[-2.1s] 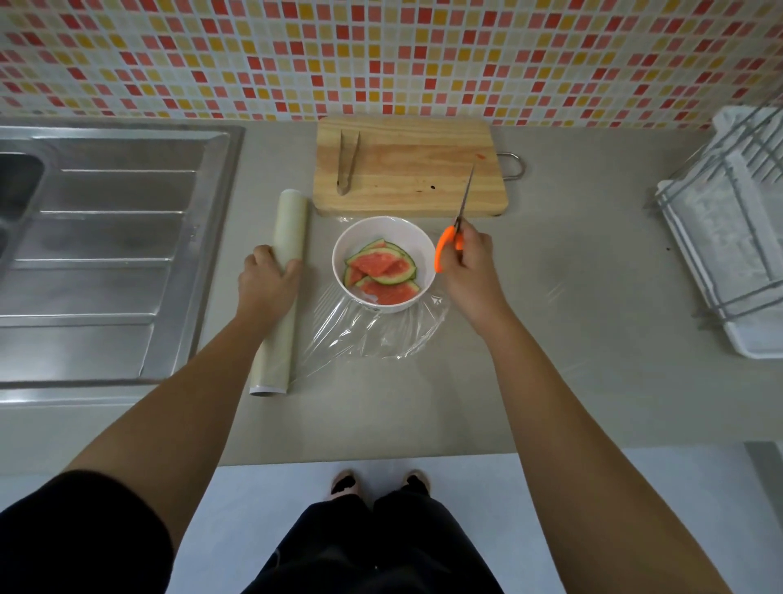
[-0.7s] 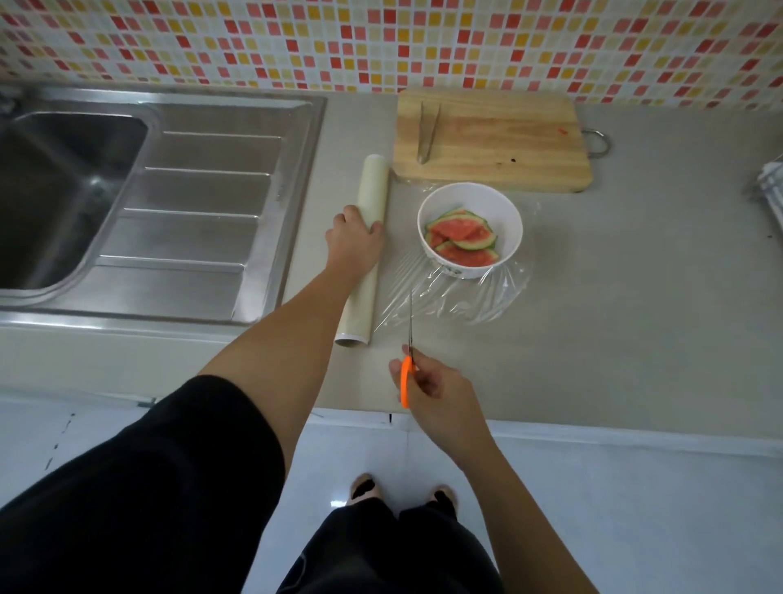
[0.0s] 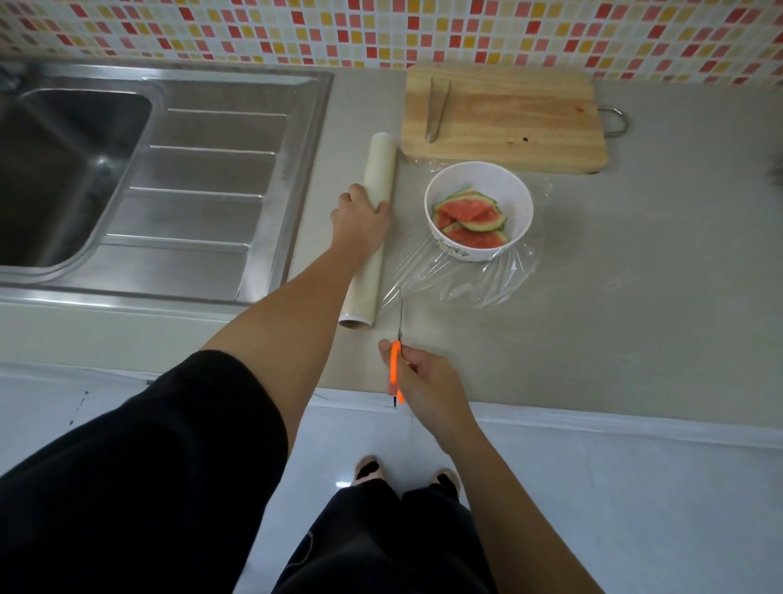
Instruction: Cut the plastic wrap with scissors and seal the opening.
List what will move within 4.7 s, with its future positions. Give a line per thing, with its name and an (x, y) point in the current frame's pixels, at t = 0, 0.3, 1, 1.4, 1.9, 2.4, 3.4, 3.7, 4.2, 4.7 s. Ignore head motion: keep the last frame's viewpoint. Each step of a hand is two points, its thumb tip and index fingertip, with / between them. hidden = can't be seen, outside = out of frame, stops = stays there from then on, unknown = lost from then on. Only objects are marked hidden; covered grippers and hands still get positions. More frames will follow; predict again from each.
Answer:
orange-handled scissors: (398, 349) (394, 331) (391, 323) (389, 313) (388, 299) (391, 295) (389, 261) (388, 246) (386, 218) (387, 200)
roll of plastic wrap: (371, 230) (370, 230) (371, 230) (370, 228) (369, 229) (369, 229) (364, 216) (364, 212) stops
left hand: (380, 202)/(361, 199) (380, 204)/(361, 200) (380, 201)/(362, 197) (380, 201)/(362, 197) (380, 201)/(362, 198) (379, 200)/(362, 199) (374, 183)/(361, 181) stops
right hand: (384, 341)/(382, 373) (381, 324)/(373, 346) (371, 327)/(371, 346) (371, 311)/(376, 343) (371, 296)/(374, 326) (373, 294)/(376, 322) (369, 257)/(371, 281) (368, 239)/(367, 259) (367, 209)/(381, 247) (365, 186)/(362, 204)

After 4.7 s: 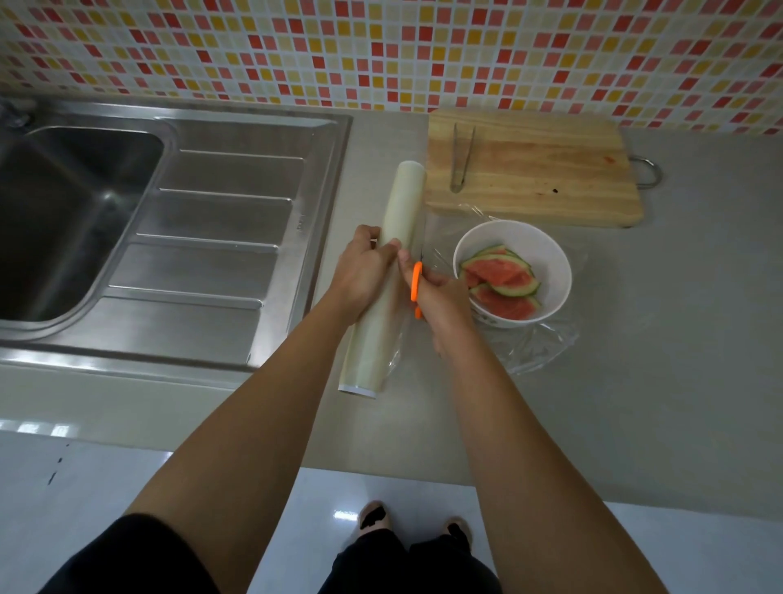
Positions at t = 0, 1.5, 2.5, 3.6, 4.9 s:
orange-handled scissors: (418, 267) (423, 230) (387, 294) (361, 314) (361, 314)
roll of plastic wrap: (385, 277) (363, 301) (332, 292) (319, 290) (319, 290)
clear plastic wrap sheet: (516, 323) (516, 323) (516, 323) (510, 306) (514, 298)
left hand: (396, 241)/(385, 235) (373, 269)/(378, 261) (344, 260)/(324, 247) (437, 226)/(434, 248) (434, 234)/(450, 250)
right hand: (393, 249)/(389, 266) (399, 202)/(396, 243) (385, 296)/(390, 296) (519, 198)/(530, 201) (474, 183)/(474, 199)

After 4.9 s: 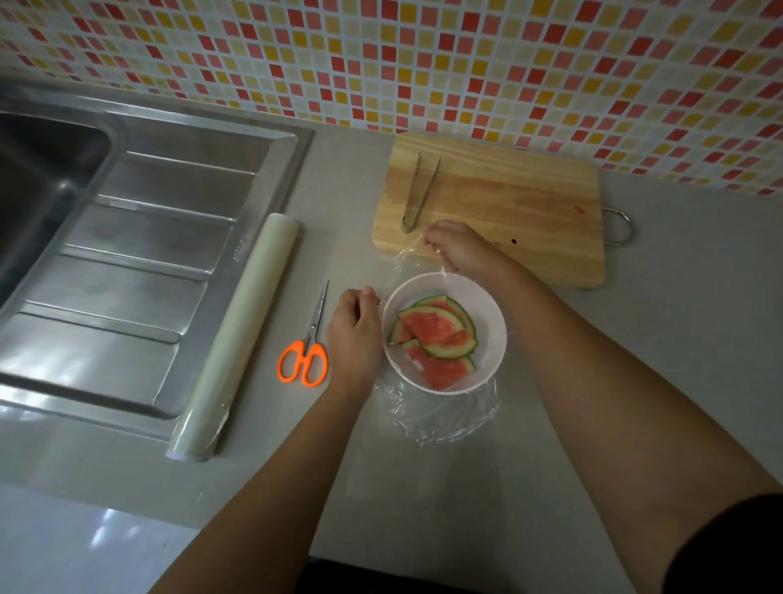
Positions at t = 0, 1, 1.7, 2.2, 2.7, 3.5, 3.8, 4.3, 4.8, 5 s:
clear plastic wrap sheet: (440, 367) (437, 366) (441, 365) (446, 363) (450, 364) (455, 368) stops
left hand: (364, 287)/(381, 305) (378, 304)/(394, 286) (377, 296)/(390, 334) (376, 302)/(382, 331) (378, 299)/(383, 324) (389, 300)/(390, 324) stops
right hand: (419, 230)/(418, 248) (427, 250)/(418, 243) (432, 269)/(416, 270) (490, 269)/(472, 265) (427, 232)/(408, 289) (473, 316)/(480, 263) (422, 368)/(419, 283) (445, 320)/(481, 262) (496, 317)/(492, 284) (513, 312)/(482, 295)

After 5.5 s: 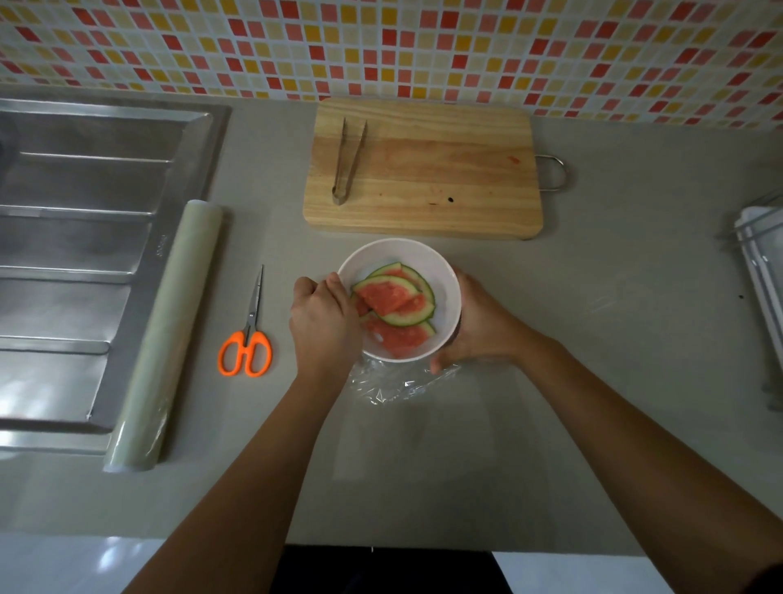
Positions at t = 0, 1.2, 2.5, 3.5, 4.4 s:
white bowl of watermelon slices: (399, 300) (399, 300) (391, 301) (396, 297) (386, 283)
clear plastic wrap sheet: (400, 336) (393, 330) (393, 314) (398, 305) (391, 291)
left hand: (323, 278)/(332, 302) (325, 277)/(340, 305) (335, 253)/(339, 240) (328, 264)/(350, 268) (320, 269)/(342, 275)
right hand: (415, 369)/(412, 270) (353, 369)/(409, 311) (387, 252)/(383, 219) (442, 316)/(434, 283) (446, 312)/(449, 297)

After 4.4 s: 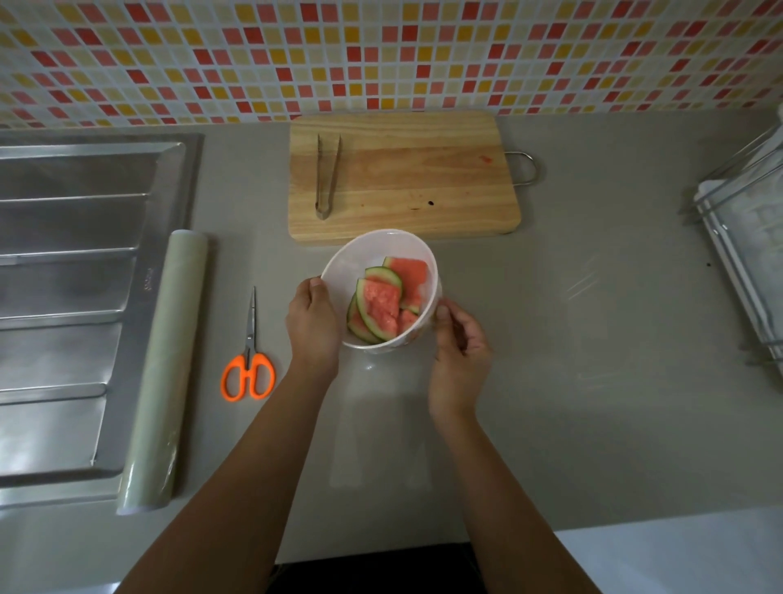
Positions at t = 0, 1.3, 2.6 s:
left hand: (314, 284)/(336, 287) (314, 279)/(333, 279) (347, 340)/(351, 285)
right hand: (442, 310)/(442, 296) (428, 318)/(450, 305) (392, 351)/(429, 266)

